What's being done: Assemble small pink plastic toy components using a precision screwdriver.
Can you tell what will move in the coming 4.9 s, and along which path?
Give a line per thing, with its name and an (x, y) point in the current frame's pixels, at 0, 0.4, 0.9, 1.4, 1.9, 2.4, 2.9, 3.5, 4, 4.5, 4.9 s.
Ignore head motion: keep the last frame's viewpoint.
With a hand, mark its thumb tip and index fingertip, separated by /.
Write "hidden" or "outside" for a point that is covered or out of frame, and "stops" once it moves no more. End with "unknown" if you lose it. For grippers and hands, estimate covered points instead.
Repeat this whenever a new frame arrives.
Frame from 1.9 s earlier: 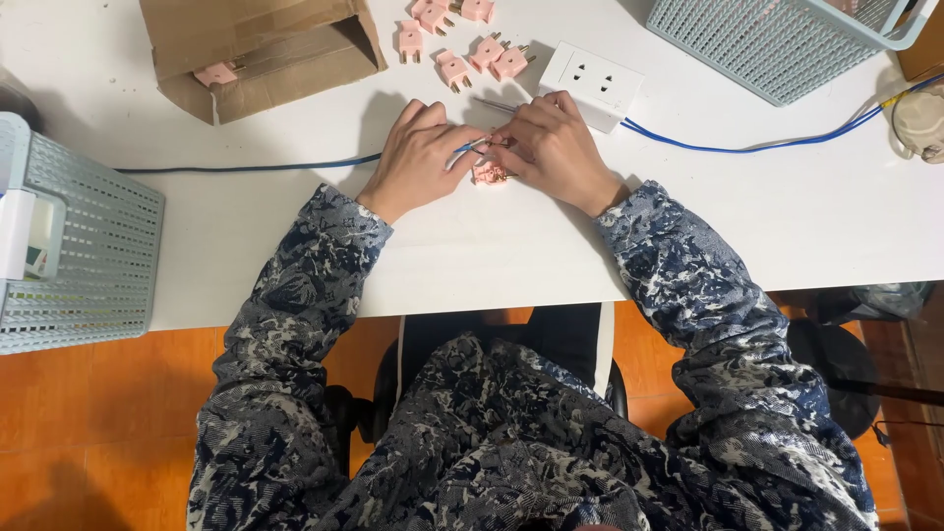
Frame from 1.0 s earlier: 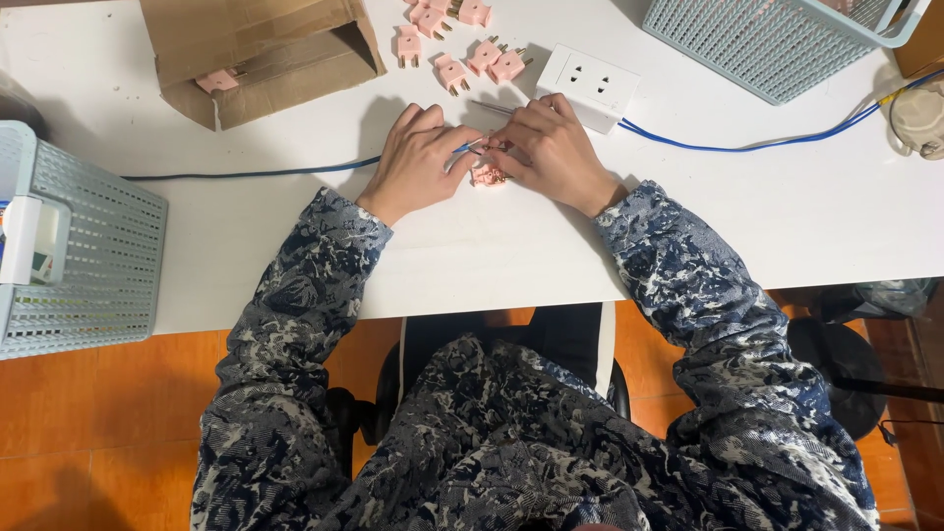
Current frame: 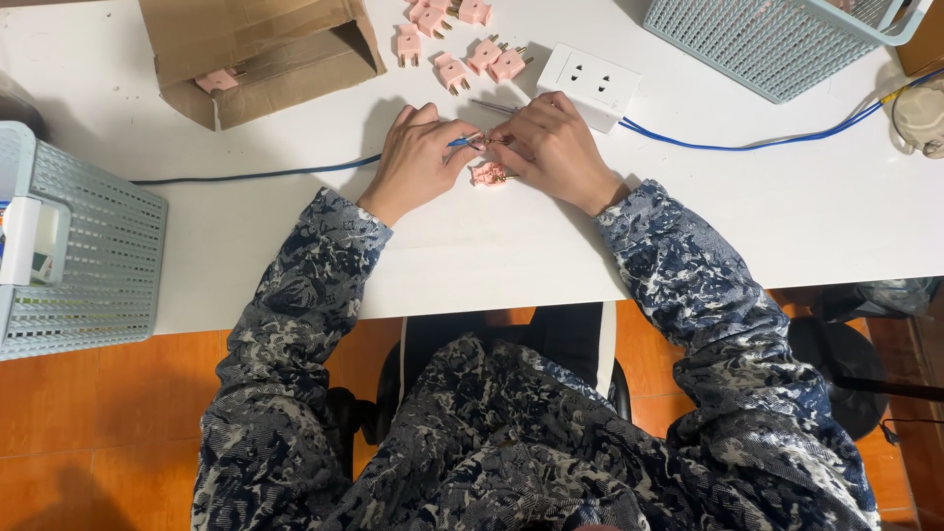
brass plug pin: (491, 140) (490, 140) (494, 137) (517, 110) (503, 128) (497, 132) (498, 132) (499, 140) (500, 147) (502, 154) (494, 161)
left hand: (473, 149)/(473, 137) (470, 144)/(478, 133) (475, 142)/(480, 139) (461, 128)/(471, 145) (472, 137)/(462, 143) (473, 142)/(462, 145) (475, 142)/(466, 143) (484, 190)/(484, 131) (478, 185)/(486, 147) (474, 183)/(486, 161) (476, 180)/(478, 175)
right hand: (486, 150)/(494, 138) (487, 146)/(489, 138) (487, 148)/(487, 136) (514, 117)/(517, 111) (503, 132)/(503, 125) (497, 137)/(497, 132) (496, 138)/(495, 129) (492, 151)/(494, 139) (494, 154)/(497, 144) (496, 164)/(498, 155) (494, 166)/(493, 163)

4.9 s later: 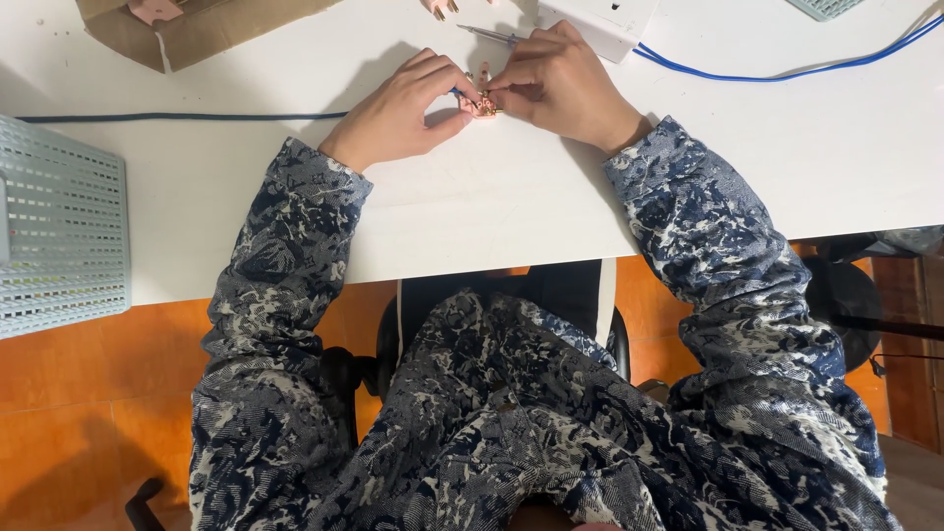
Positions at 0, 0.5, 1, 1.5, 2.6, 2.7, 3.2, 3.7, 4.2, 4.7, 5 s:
dark blue cable: (251, 117) (249, 121) (246, 122) (247, 125) (249, 126) (249, 126) (248, 129) (247, 130) (258, 118) (265, 130) (268, 133)
clear-handled screwdriver: (506, 38) (506, 38) (506, 38) (506, 38) (506, 38) (506, 38) (506, 38) (524, 50) outside (504, 46) (480, 57)
left hand: (470, 115)/(472, 108) (469, 116)/(470, 106) (466, 115)/(452, 110) (464, 115)/(448, 113) (459, 117)/(461, 103) (457, 117)/(461, 104) (457, 116)/(449, 116) (462, 119)/(455, 122) stops
right hand: (490, 97)/(490, 93) (495, 99)/(493, 94) (490, 97)/(491, 98) (492, 96)/(490, 98) (496, 100)/(490, 99) (497, 102)/(489, 101) (498, 106)/(488, 100) (547, 44)/(555, 40) outside (523, 8)/outside (505, 38)/(501, 25)

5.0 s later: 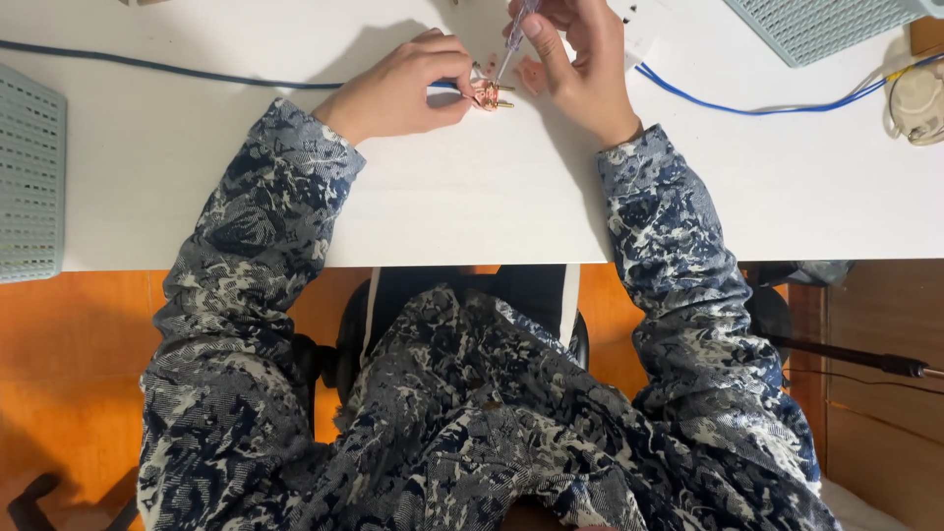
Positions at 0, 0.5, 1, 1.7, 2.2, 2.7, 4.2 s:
dark blue cable: (245, 81) (247, 82) (244, 81) (230, 77) (228, 71) (227, 71) (231, 83)
clear-handled screwdriver: (516, 32) (511, 40) (512, 40) (507, 50) (512, 32) (508, 27) (507, 44)
right hand: (528, 20)/(524, 5) (519, 24)/(530, 15) (509, 36)/(533, 0) (495, 48)/(495, 27) (519, 16)/outside (506, 30)/outside (493, 46)/(496, 23)

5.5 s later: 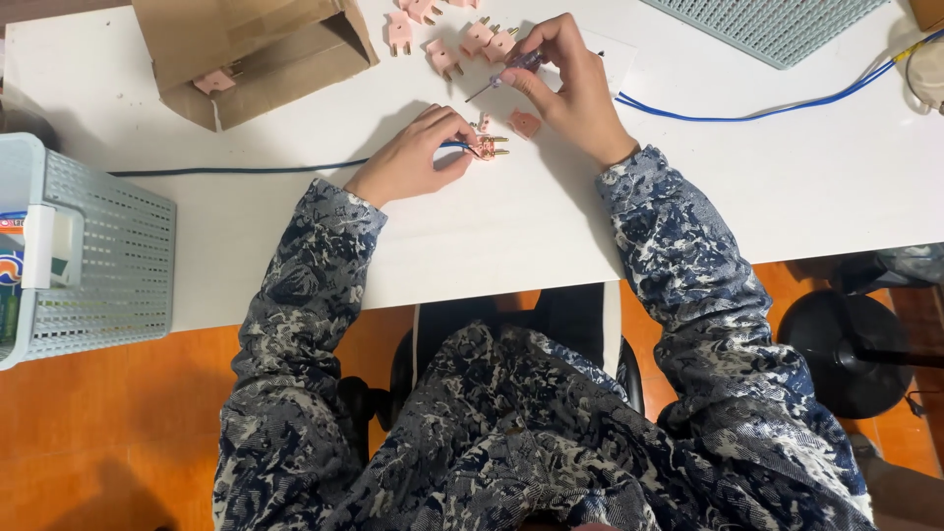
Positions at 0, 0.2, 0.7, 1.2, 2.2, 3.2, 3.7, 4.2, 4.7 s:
clear-handled screwdriver: (509, 74) (507, 84) (493, 102) stops
brass plug pin: (499, 152) (499, 152) (499, 152) (501, 158) (492, 138) (484, 129) (492, 139) (499, 147) (496, 150)
left hand: (466, 157)/(471, 147) (467, 158)/(474, 149) (477, 157)/(477, 153) (477, 157)/(478, 154) (480, 148)/(479, 138) (479, 133)/(475, 138) (486, 148)/(476, 144) (475, 139)/(476, 147) (486, 141)/(471, 142)
right hand: (504, 73)/(528, 53) (506, 82)/(517, 75) (513, 103)/(504, 104) (507, 144)/(512, 133) (499, 144)/(502, 131) (489, 138)/(487, 129) (492, 154)/(490, 135) (503, 156)/(507, 150) (500, 155)/(504, 149)

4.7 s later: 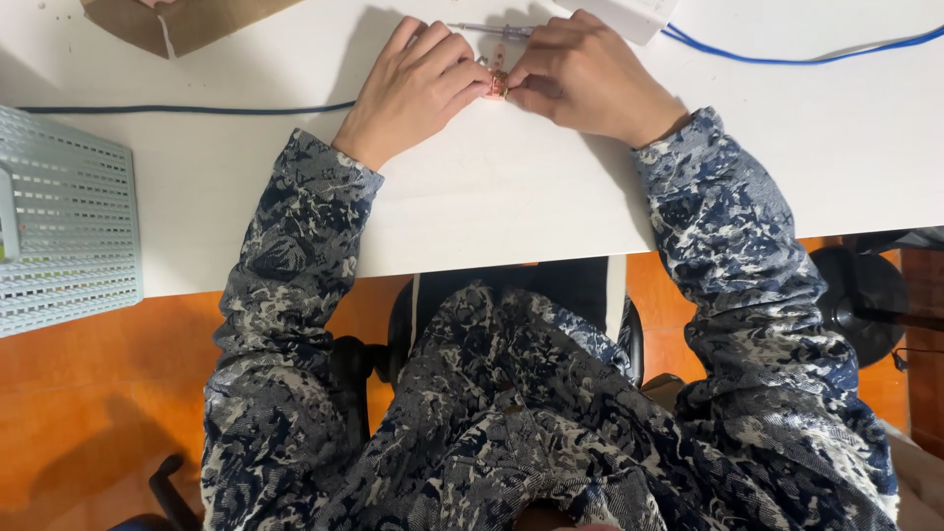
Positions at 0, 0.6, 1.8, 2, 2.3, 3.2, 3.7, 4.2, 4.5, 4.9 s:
clear-handled screwdriver: (510, 31) (510, 31) (510, 31) (510, 31) (510, 31) (514, 30) (520, 32) stops
left hand: (493, 78)/(475, 78) (490, 76)/(473, 82) (496, 86)/(478, 77) (492, 89)/(480, 83) (492, 90)/(483, 85) (480, 99)/(479, 96) (483, 100)/(482, 105) (491, 99)/(485, 101) stops
right hand: (507, 95)/(512, 88) (501, 92)/(504, 82) (504, 98)/(504, 90) (501, 101)/(500, 93) (504, 101)/(501, 94) (545, 23)/(564, 40) unknown

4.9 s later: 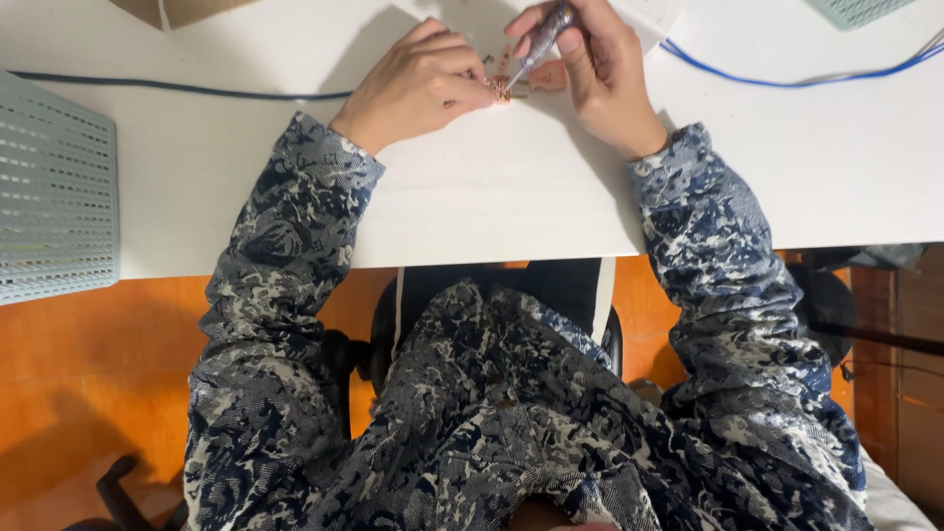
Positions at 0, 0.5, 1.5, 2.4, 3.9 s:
clear-handled screwdriver: (543, 41) (519, 50) (525, 47) (522, 50) (530, 53)
right hand: (566, 39)/outside (510, 53)/(507, 20) (514, 50)/(512, 10) (524, 55)/(511, 13) (525, 54)/(522, 21)

